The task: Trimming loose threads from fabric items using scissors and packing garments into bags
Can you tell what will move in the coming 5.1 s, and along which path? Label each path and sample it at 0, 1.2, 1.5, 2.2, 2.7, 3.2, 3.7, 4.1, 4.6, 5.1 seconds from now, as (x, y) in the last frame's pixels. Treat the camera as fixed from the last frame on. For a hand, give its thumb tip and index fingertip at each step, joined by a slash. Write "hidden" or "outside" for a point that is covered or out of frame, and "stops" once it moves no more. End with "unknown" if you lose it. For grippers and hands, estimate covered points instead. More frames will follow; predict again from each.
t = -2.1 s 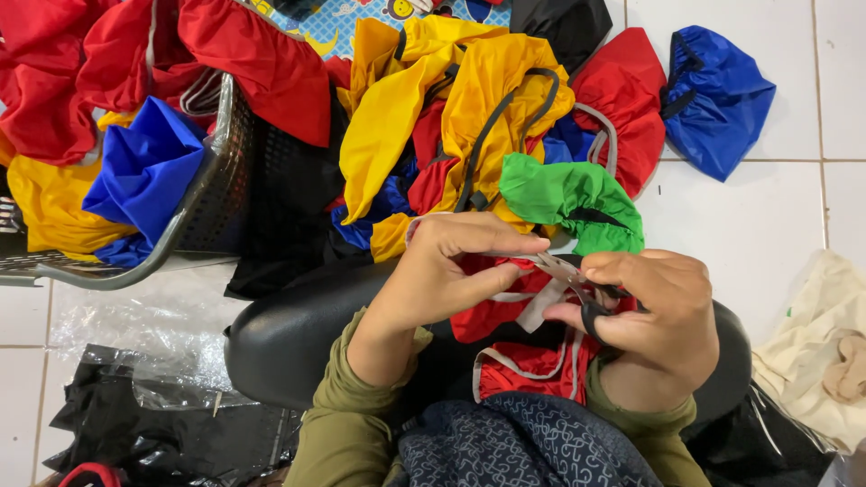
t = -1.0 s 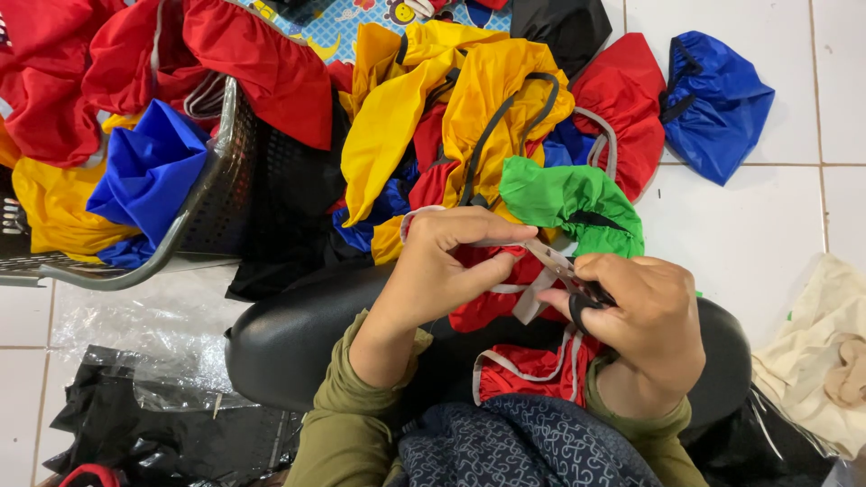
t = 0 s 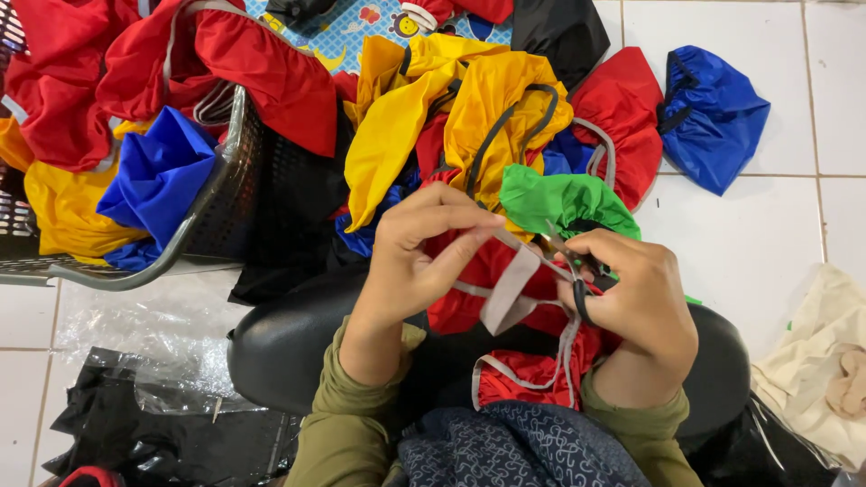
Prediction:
red fabric cover with gray trim: (521, 314) (522, 284) (516, 281) (516, 234) (508, 229) (509, 266) (517, 266) (443, 229) (506, 258) (417, 244)
black-handled scissors: (571, 261) (653, 300) (671, 247) (666, 232) (647, 222) (685, 245) (694, 237) (647, 255) (751, 260) (601, 260)
left hand: (488, 233)/(507, 226) (413, 223)/(408, 248) (427, 220)/(422, 244) (431, 195)/(428, 171) (507, 245)/(495, 263) (459, 226)/(451, 245) (458, 230)/(446, 252) (550, 279)/(551, 231) (418, 263)/(412, 266) (522, 282)/(544, 246)
right hand: (555, 280)/(568, 262) (603, 322)/(618, 308) (628, 270)/(643, 255) (618, 244)/(643, 227) (606, 237)/(637, 215) (643, 256)/(659, 212) (657, 259)/(666, 186) (588, 275)/(608, 218) (682, 255)/(747, 228) (557, 266)/(575, 253)

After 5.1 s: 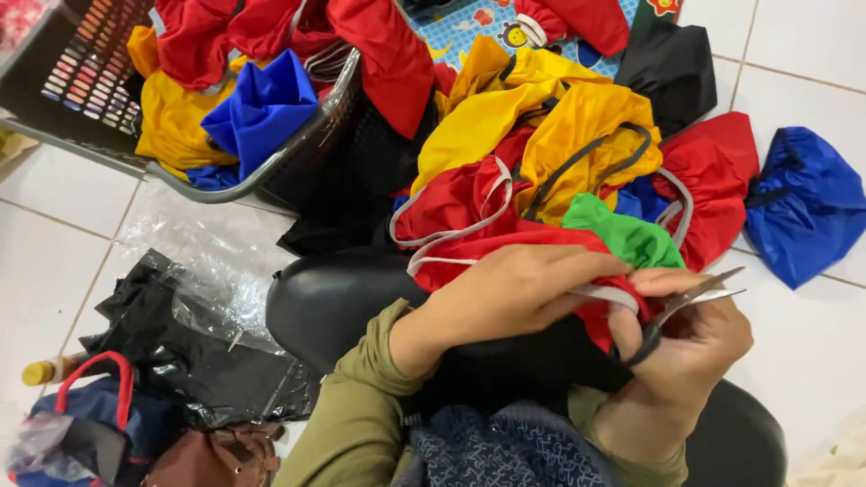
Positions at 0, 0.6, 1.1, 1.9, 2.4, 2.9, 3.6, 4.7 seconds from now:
red fabric cover with gray trim: (487, 237) (597, 222) (560, 246) (583, 252) (589, 253) (586, 257) (595, 282) (580, 238)
black-handled scissors: (670, 306) (811, 309) (677, 268) (656, 306) (684, 311) (729, 274) (727, 310) (690, 328)
left hand: (584, 302)/(622, 273) (515, 217)/(560, 214) (513, 233)/(504, 265) (572, 265)/(588, 187) (571, 259)/(580, 265) (493, 208)/(479, 212) (530, 270)/(592, 239) (591, 284)/(596, 285)
right hand: (620, 299)/(642, 291) (761, 266)/(803, 291) (616, 264)/(648, 262) (621, 314)/(622, 292) (631, 317)/(646, 283) (693, 264)/(731, 246) (678, 325)/(692, 305) (625, 303)/(670, 298)

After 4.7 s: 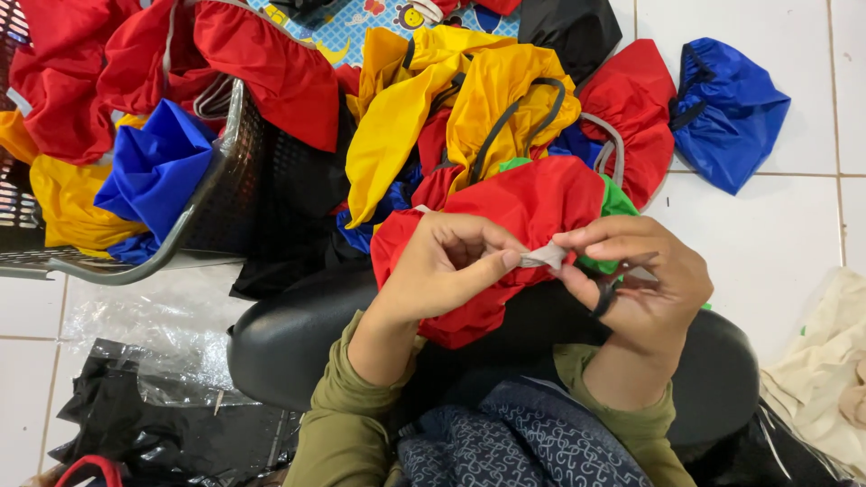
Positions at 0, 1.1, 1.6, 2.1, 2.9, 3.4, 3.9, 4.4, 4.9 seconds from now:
red fabric cover with gray trim: (498, 216) (490, 200) (492, 213) (432, 199) (484, 241) (418, 232) (443, 217) (473, 225) (441, 206)
black-handled scissors: (620, 277) (637, 252) (617, 221) (595, 230) (623, 220) (590, 216) (606, 212) (658, 198) (619, 257)
left hand: (519, 260)/(526, 259) (522, 249)/(518, 240) (496, 245)/(493, 241) (457, 226)/(445, 211) (429, 193)/(421, 183) (526, 253)/(522, 191) (483, 215)/(490, 197) (400, 191)/(417, 164) (549, 254)/(554, 203)
right hand: (557, 268)/(594, 254) (562, 262)/(606, 235) (582, 208)/(604, 211) (530, 251)/(572, 222) (578, 250)/(596, 212) (552, 236)/(565, 209) (546, 225)/(591, 184) (604, 201)/(642, 183) (570, 242)/(601, 229)

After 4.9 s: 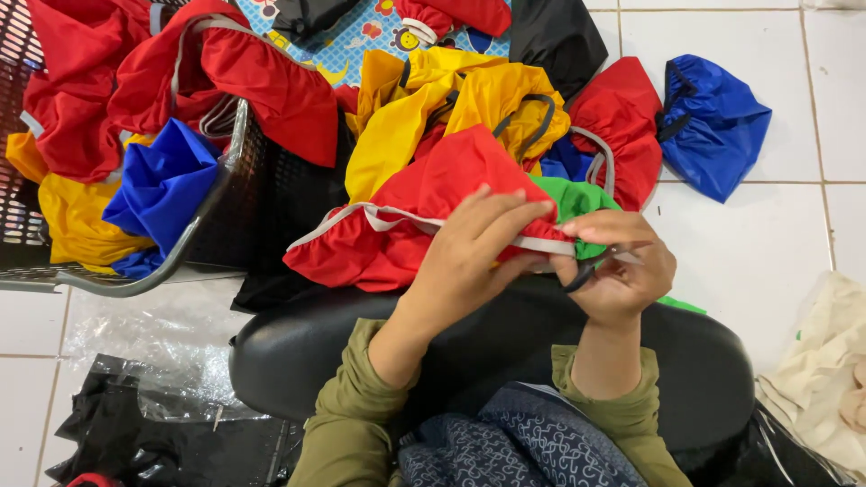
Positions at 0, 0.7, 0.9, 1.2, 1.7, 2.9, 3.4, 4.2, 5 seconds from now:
red fabric cover with gray trim: (433, 214) (508, 227) (504, 227) (458, 218) (469, 212) (516, 233) (507, 222) (502, 212) (503, 212)
black-handled scissors: (602, 258) (741, 238) (715, 226) (616, 240) (593, 244) (629, 247) (600, 290) (558, 268) (556, 268)
left hand: (537, 258)/(540, 209) (364, 229)/(386, 184) (417, 245)/(446, 179) (541, 255)/(564, 241) (425, 224)/(425, 232) (523, 270)/(512, 257) (512, 255)/(518, 252) (506, 247)/(516, 243) (508, 246)/(515, 242)
right hand: (556, 245)/(585, 233) (705, 217)/(739, 222) (672, 219)/(697, 211) (550, 246)/(591, 232) (545, 261)/(571, 241) (590, 259)/(604, 248) (541, 304)/(606, 263) (533, 292)/(560, 260) (531, 295)/(555, 263)

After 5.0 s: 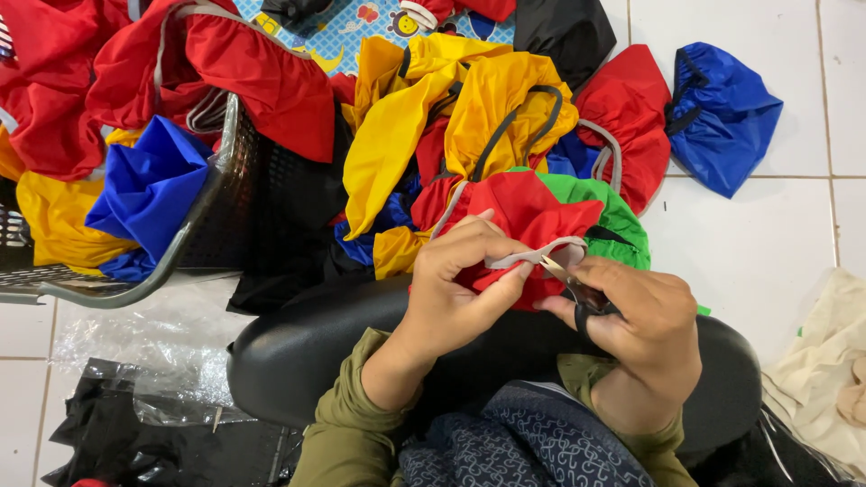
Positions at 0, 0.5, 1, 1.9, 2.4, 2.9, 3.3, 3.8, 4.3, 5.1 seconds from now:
black-handled scissors: (572, 281) (572, 281) (572, 277) (599, 267) (611, 247) (582, 250) (604, 239) (590, 280) (581, 270) (585, 271)
left hand: (527, 263)/(534, 260) (530, 265)/(531, 257) (529, 262)/(532, 253) (520, 260)/(521, 257) (550, 264)/(506, 246) (545, 248)/(531, 256) (556, 299)/(554, 283) (530, 244)/(521, 206) (532, 255)/(530, 216) (526, 255)/(519, 224)
right hand: (545, 309)/(572, 276) (551, 289)/(575, 275) (555, 286)/(576, 274) (553, 258)/(588, 252) (562, 259)/(590, 251) (549, 251)/(570, 239) (567, 237)/(596, 225) (537, 301)/(584, 261) (558, 278)/(585, 266) (550, 304)/(593, 266)

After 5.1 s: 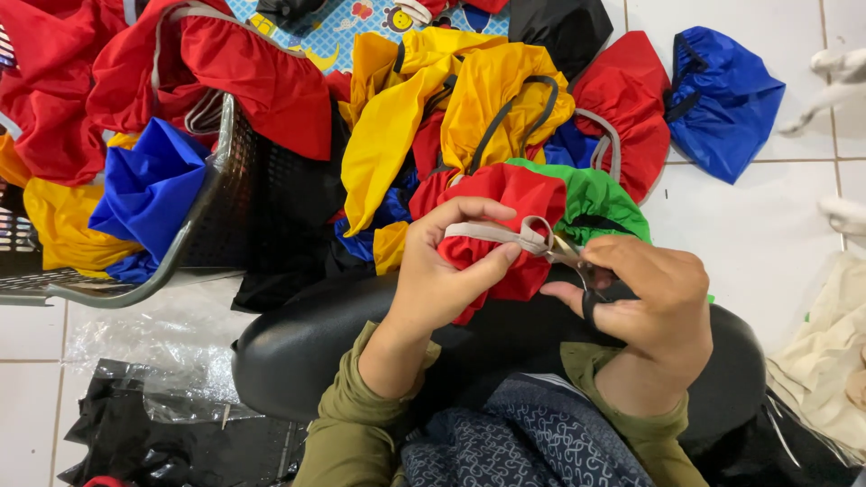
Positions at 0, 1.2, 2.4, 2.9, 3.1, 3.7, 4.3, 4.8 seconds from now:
black-handled scissors: (579, 262) (566, 250) (559, 257) (556, 260) stops
left hand: (518, 248)/(510, 217) (516, 230)/(513, 205) (514, 249)/(506, 212) (508, 249)/(504, 215) (509, 248)/(505, 214) (511, 257)/(512, 223) stops
right hand: (545, 296)/(586, 257) (558, 251)/(572, 242) (546, 260)/(568, 250) (549, 261)/(565, 255) (542, 265)/(565, 259) (553, 272)/(566, 264) (537, 269)/(563, 258) (554, 270)/(567, 259)

